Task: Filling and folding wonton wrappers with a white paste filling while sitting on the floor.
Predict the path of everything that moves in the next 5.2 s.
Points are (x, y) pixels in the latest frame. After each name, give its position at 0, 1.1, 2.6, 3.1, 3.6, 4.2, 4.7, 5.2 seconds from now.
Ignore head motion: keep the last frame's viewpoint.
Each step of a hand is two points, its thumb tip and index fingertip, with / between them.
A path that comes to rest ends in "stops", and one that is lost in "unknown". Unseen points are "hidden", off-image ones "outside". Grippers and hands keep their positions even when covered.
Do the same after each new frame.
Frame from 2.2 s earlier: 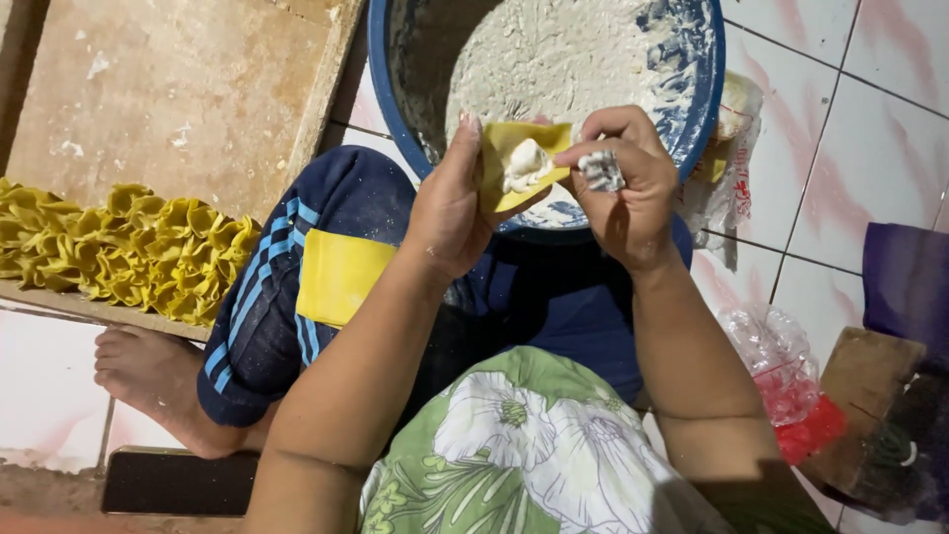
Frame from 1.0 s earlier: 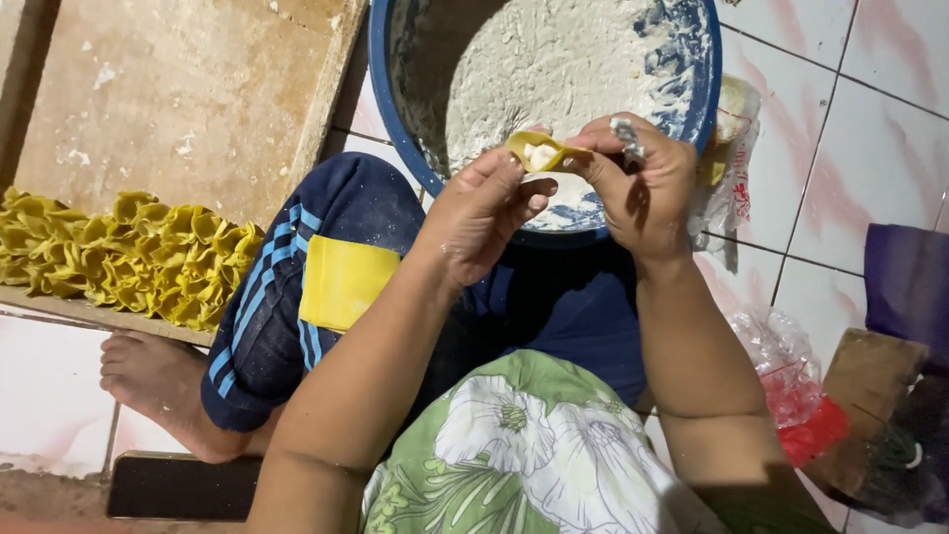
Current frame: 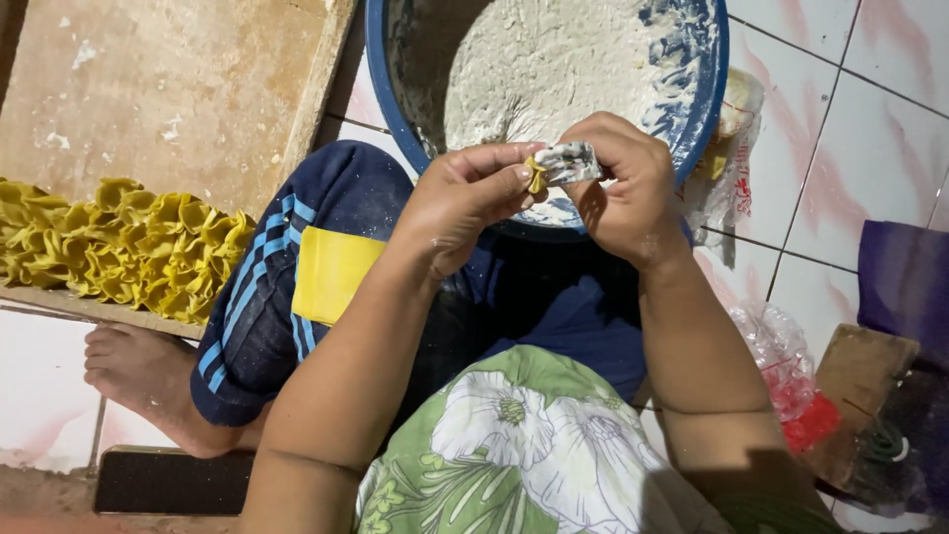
metal fork: (578, 163) (642, 149) (568, 137) (554, 144) (561, 146) (555, 149) (557, 137) (523, 158)
yellow wonton wrapper: (535, 175) (561, 178) (320, 155) (29, 220) (56, 214) hidden hidden hidden
yellow wonton wrapper: (337, 276) (337, 276) (337, 276) (337, 276) (337, 276) (337, 276) (346, 297) (271, 284)
left hand: (529, 173)/(535, 153) (551, 186)/(550, 156) (335, 168)/(304, 144) (27, 226)/(17, 226) (66, 215)/(64, 212) (386, 341)/(379, 323) (346, 330)/(351, 319) (196, 287)/(219, 271)
right hand: (552, 157)/(549, 162) (587, 165)/(586, 160) (560, 151)/(565, 145) (561, 155)/(559, 141) (565, 157)/(564, 142) (554, 164)/(556, 146) (561, 146)/(564, 146) (531, 165)/(529, 174)

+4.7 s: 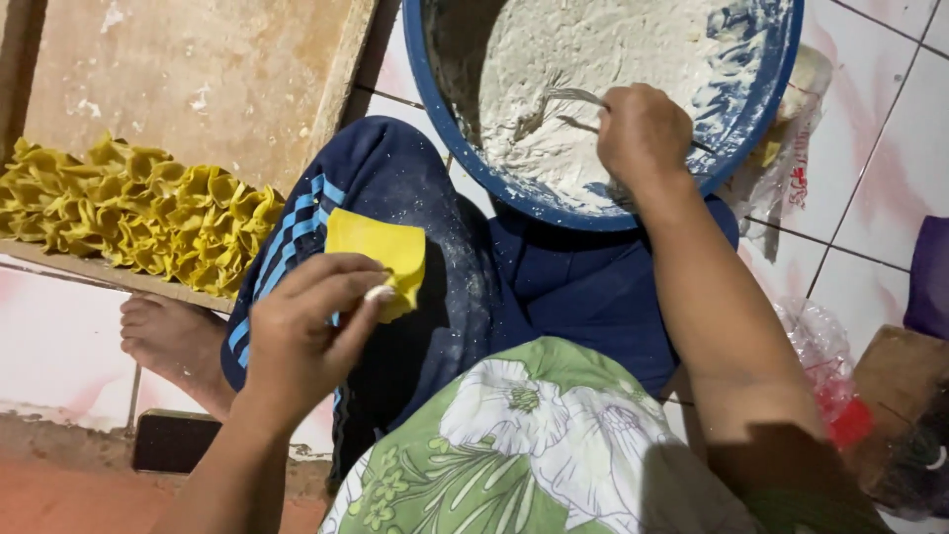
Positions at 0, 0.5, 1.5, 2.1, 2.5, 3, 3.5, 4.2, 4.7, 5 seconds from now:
metal fork: (605, 104) (566, 125) (570, 143) (581, 147) (580, 166) (614, 170) (599, 187) (641, 183) (620, 191) (612, 185)
yellow wonton wrapper: (377, 260) (303, 242) (514, 139) (491, 128) (513, 135) (544, 156) (538, 205) (567, 178) (560, 188) (558, 184)
left hand: (377, 294)/(383, 283) (231, 239)/(254, 225) (462, 113)/(493, 102) (438, 106)/(476, 86) (460, 108)/(495, 77) (495, 117)/(540, 113) (539, 140)/(581, 168) (567, 170)/(582, 140) (569, 177)/(572, 155) (565, 178)/(567, 156)
right hand: (609, 114)/(611, 115) (574, 133)/(570, 143) (581, 159)/(574, 132) (601, 168)/(602, 147) (596, 189)/(592, 177) (594, 178)/(605, 156) (572, 190)/(582, 167) (607, 183)/(595, 168) (587, 175)/(581, 180) (578, 172)/(581, 165)

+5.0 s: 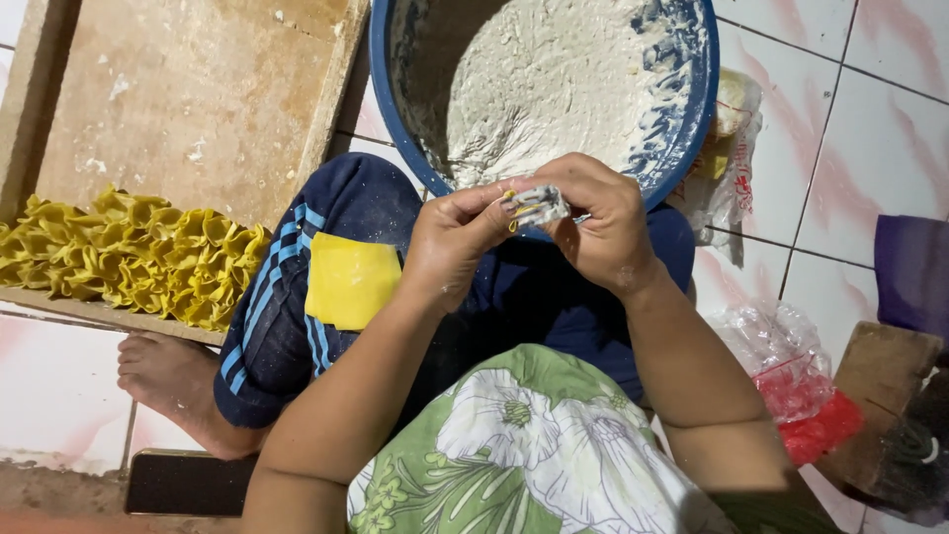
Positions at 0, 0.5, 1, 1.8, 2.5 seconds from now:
metal fork: (552, 208) (567, 183) (602, 165) (558, 161) (549, 171)
yellow wonton wrapper: (513, 212) (515, 196) (534, 206) (532, 184) (518, 188)
left hand: (515, 206)/(516, 185) (508, 190)/(517, 173) (520, 203)/(524, 185) (521, 205)/(527, 165) (510, 202)/(501, 152)
right hand: (520, 199)/(522, 192) (531, 189)/(538, 169) (552, 199)/(557, 185) (544, 194)/(536, 177) (536, 182)/(539, 177)

